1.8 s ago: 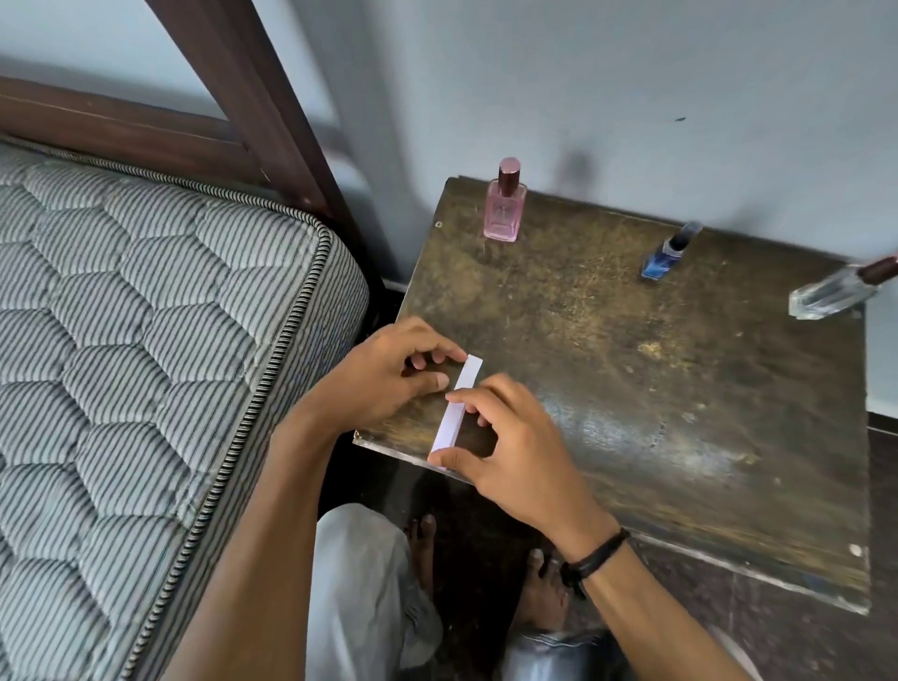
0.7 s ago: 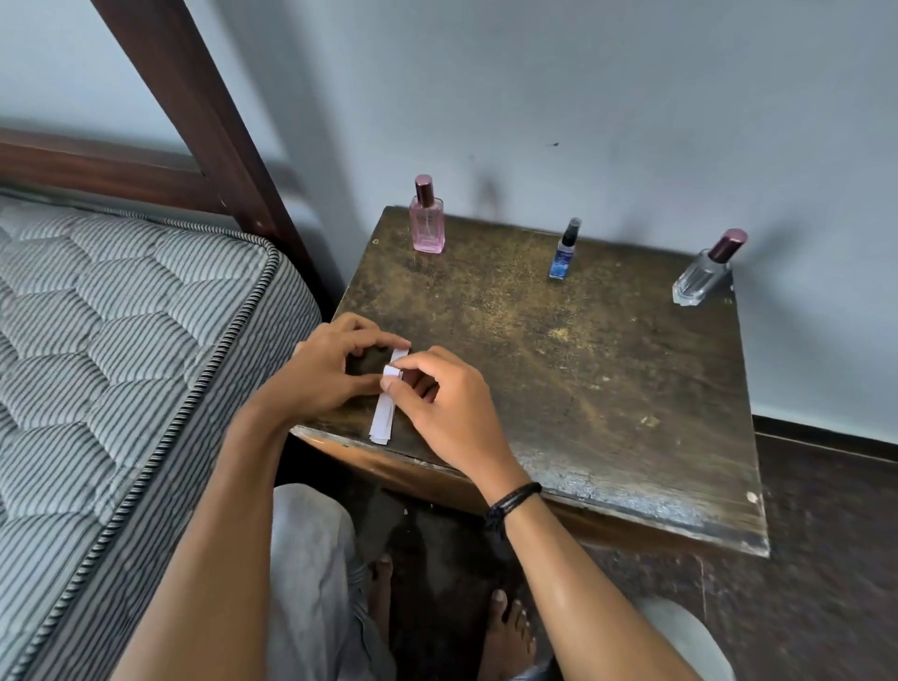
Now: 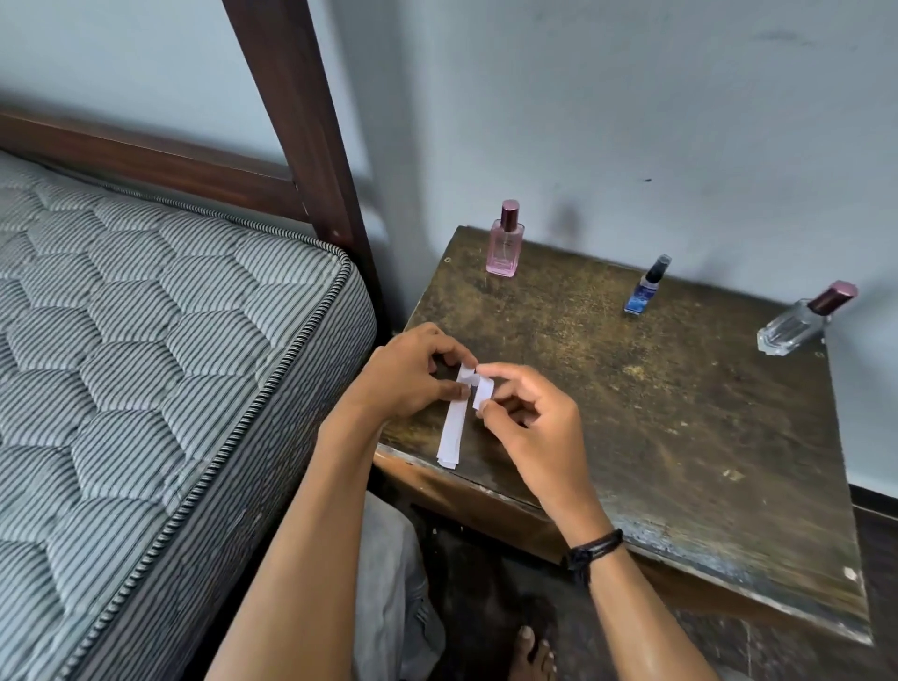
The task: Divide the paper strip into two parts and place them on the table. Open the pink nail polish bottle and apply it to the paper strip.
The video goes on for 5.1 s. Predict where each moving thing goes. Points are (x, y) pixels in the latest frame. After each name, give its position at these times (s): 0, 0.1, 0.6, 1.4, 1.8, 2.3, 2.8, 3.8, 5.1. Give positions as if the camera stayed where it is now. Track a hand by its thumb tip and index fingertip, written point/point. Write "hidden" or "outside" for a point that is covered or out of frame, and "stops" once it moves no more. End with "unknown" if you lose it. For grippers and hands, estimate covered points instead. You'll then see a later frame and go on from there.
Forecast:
single white paper strip: (481, 388) (485, 392) (479, 389) (492, 371) (493, 371) (507, 349) (501, 344) (509, 353) (517, 374)
left hand: (471, 396)/(478, 364) (468, 392)/(478, 365) (468, 380)/(476, 362) (465, 379)/(464, 370) (468, 377)/(467, 369) (465, 379)/(465, 366) (500, 340)/(493, 366) (507, 348)/(506, 357) (523, 263)/(471, 223)
right hand: (483, 405)/(478, 374) (491, 406)/(480, 383) (494, 394)/(484, 393) (517, 372)/(508, 369) (522, 372)/(510, 369) (533, 367)/(526, 361) (506, 385)/(502, 364) (506, 387)/(505, 375) (527, 383)/(521, 386)

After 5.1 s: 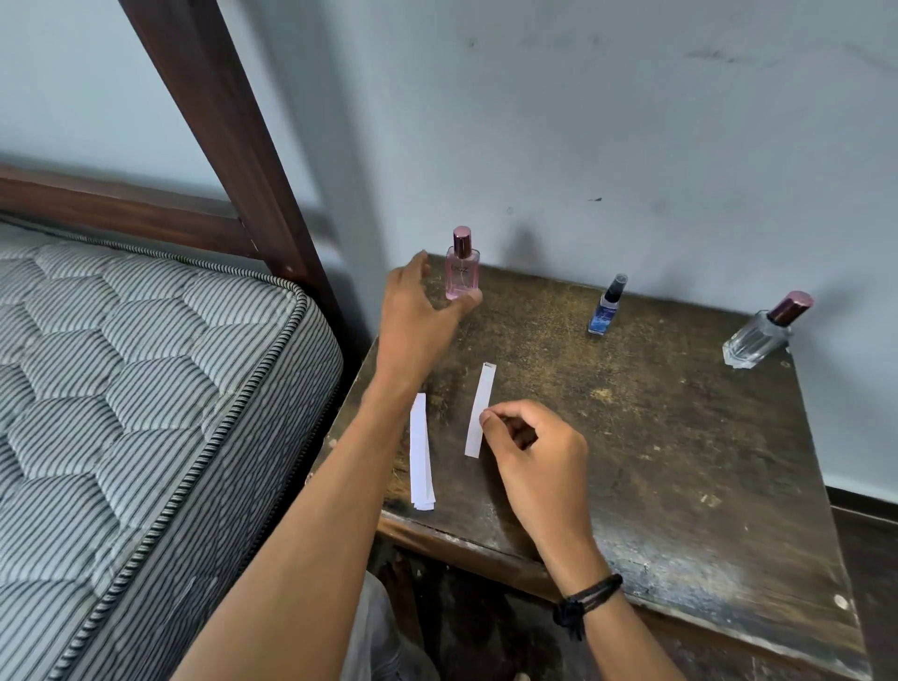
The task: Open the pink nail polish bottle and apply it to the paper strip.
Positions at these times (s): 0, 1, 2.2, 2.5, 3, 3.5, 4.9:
pink glass bottle: (462, 272) (446, 339) (521, 416) (514, 430) (520, 420) (510, 402) (508, 424)
metallic pink bottle cap: (462, 240) (423, 293) (508, 352) (492, 372) (428, 341) (419, 363) hidden
left hand: (479, 291)/(424, 253) (471, 332)/(455, 327) (486, 355)/(496, 383) (488, 366)/(494, 360) (426, 338)/(429, 332) (425, 370)/(424, 353) (467, 445)/(485, 380)
right hand: (490, 418)/(483, 422) (501, 417)/(491, 419) (533, 381)/(505, 361) (519, 386)/(490, 380) (515, 383)/(500, 352) (492, 381)/(482, 346) (479, 433)/(469, 391)

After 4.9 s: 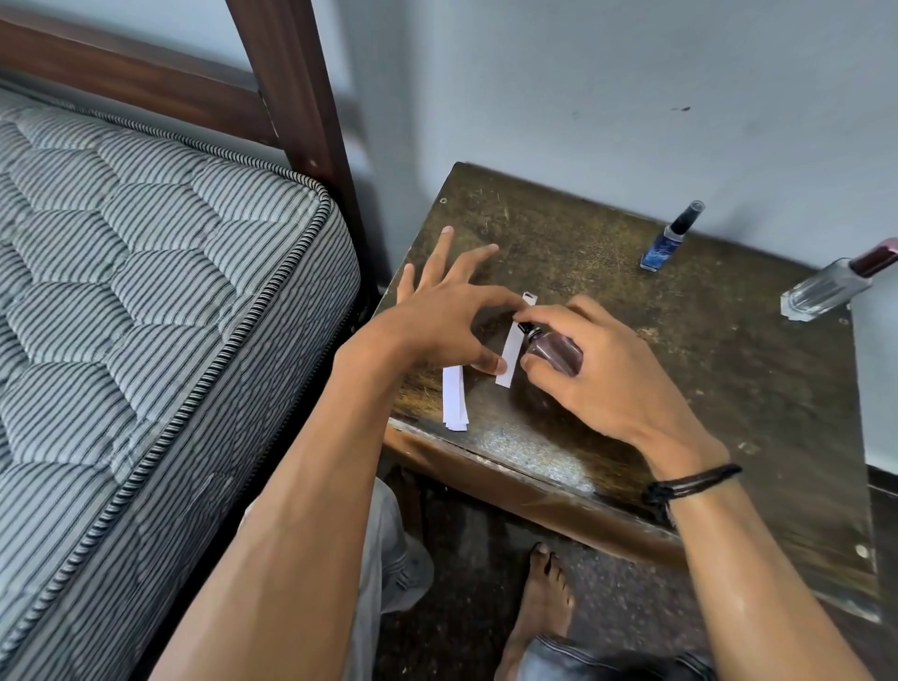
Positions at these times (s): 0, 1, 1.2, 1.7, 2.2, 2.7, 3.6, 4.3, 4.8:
single white paper strip: (514, 341) (514, 341) (514, 341) (514, 341) (509, 348) (506, 351) (504, 357) (511, 353) (511, 353)
pink glass bottle: (556, 351) (545, 357) (541, 358) (539, 357) (548, 351) (541, 353) (540, 362) (576, 362) (593, 322)
right hand: (525, 357)/(514, 314) (517, 361)/(509, 322) (513, 361)/(509, 323) (512, 361)/(511, 325) (518, 357)/(510, 314) (514, 358)/(509, 324) (512, 374)/(503, 338) (549, 329)/(529, 303) (614, 278)/(585, 239)

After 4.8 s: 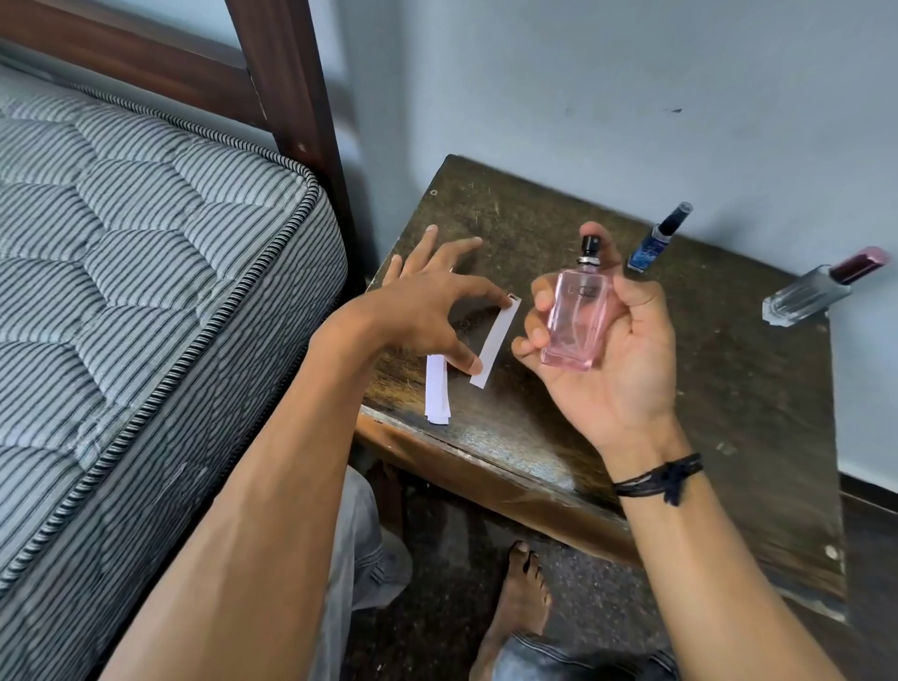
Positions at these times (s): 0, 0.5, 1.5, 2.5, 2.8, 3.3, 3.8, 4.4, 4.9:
pink glass bottle: (578, 317) (584, 308) (548, 329) (542, 343) (543, 342) (558, 332) (550, 329) (568, 339) (586, 328)
metallic pink bottle cap: hidden hidden hidden hidden hidden (454, 269) (458, 309) (477, 288) (469, 279)
left hand: (477, 370)/(513, 302) (476, 370)/(512, 304) (496, 330)/(515, 274) (507, 277)/(525, 271) (512, 275)/(527, 267) (493, 320)/(517, 287) (468, 301)/(481, 291) (488, 295)/(482, 282) (475, 285)/(482, 269)
right hand: (600, 274)/(573, 234) (615, 276)/(608, 230) (567, 285)/(542, 250) (548, 288)/(541, 287) (545, 291)/(540, 287) (535, 325)/(514, 297) (544, 309)/(524, 288) (559, 296)/(534, 272) (584, 282)/(544, 259)

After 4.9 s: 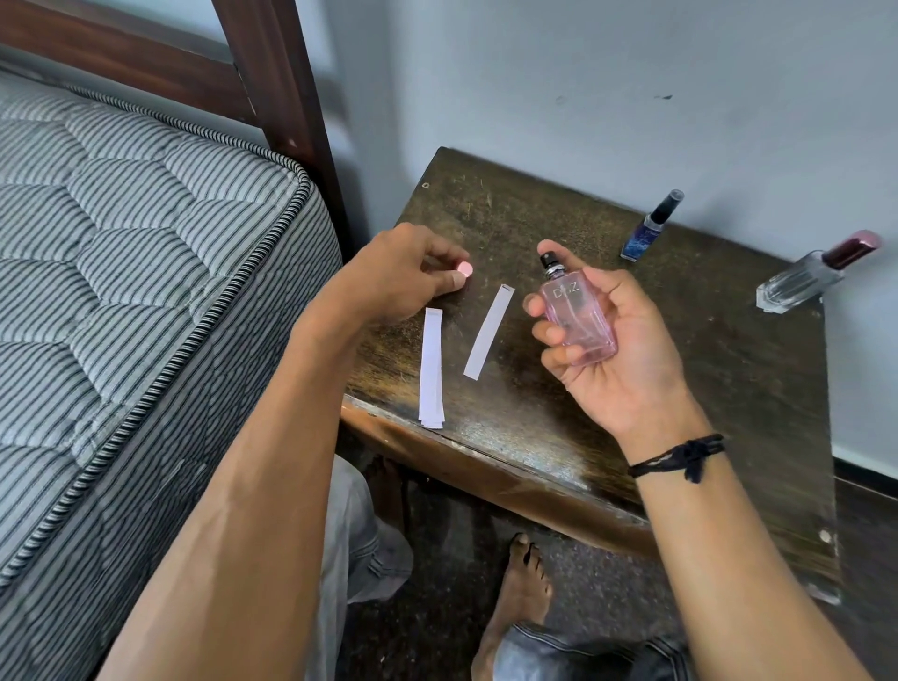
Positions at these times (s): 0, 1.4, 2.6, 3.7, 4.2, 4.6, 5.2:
single white paper strip: (488, 331) (488, 331) (486, 335) (511, 327) (521, 278) stops
pink glass bottle: (578, 317) (506, 350) (589, 326) (579, 328) (557, 308) (547, 314) (556, 306)
left hand: (467, 277)/(474, 261) (469, 370)/(504, 303) (505, 310)/(507, 285) (511, 267)/(504, 263) (503, 238)/(500, 236) (506, 249)/(501, 243) (501, 242)/(494, 236)
right hand: (575, 271)/(534, 249) (471, 356)/(476, 325) (579, 273)/(545, 264) (565, 273)/(540, 259) (529, 300)/(530, 258) (521, 305)/(526, 267) (532, 298)/(536, 258)

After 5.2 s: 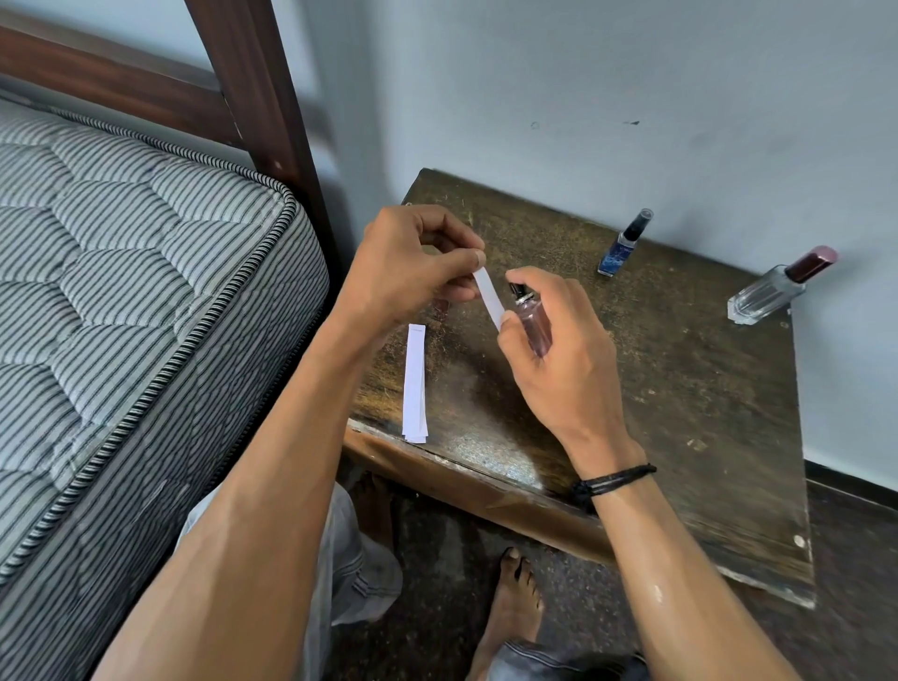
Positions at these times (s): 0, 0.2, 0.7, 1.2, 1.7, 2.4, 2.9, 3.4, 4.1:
single white paper strip: (490, 296) (489, 294) (487, 294) (485, 290) (482, 289) (485, 271) (479, 271) (485, 278) (513, 350)
pink glass bottle: (533, 322) (525, 332) (529, 329) (523, 335) (521, 335) (550, 310) (527, 318) (533, 323) (533, 323)
left hand: (479, 260)/(473, 254) (479, 258)/(473, 252) (477, 255)/(469, 250) (469, 250)/(464, 243) (465, 247)/(461, 242) (455, 220)/(451, 215) (457, 214)/(461, 202) (468, 229)/(485, 204) (529, 297)/(524, 229)
right hand: (510, 313)/(514, 275) (504, 320)/(502, 288) (508, 320)/(506, 286) (501, 328)/(499, 295) (502, 329)/(497, 298) (538, 292)/(565, 246) (514, 314)/(534, 249) (512, 309)/(546, 245) (533, 292)/(536, 283)

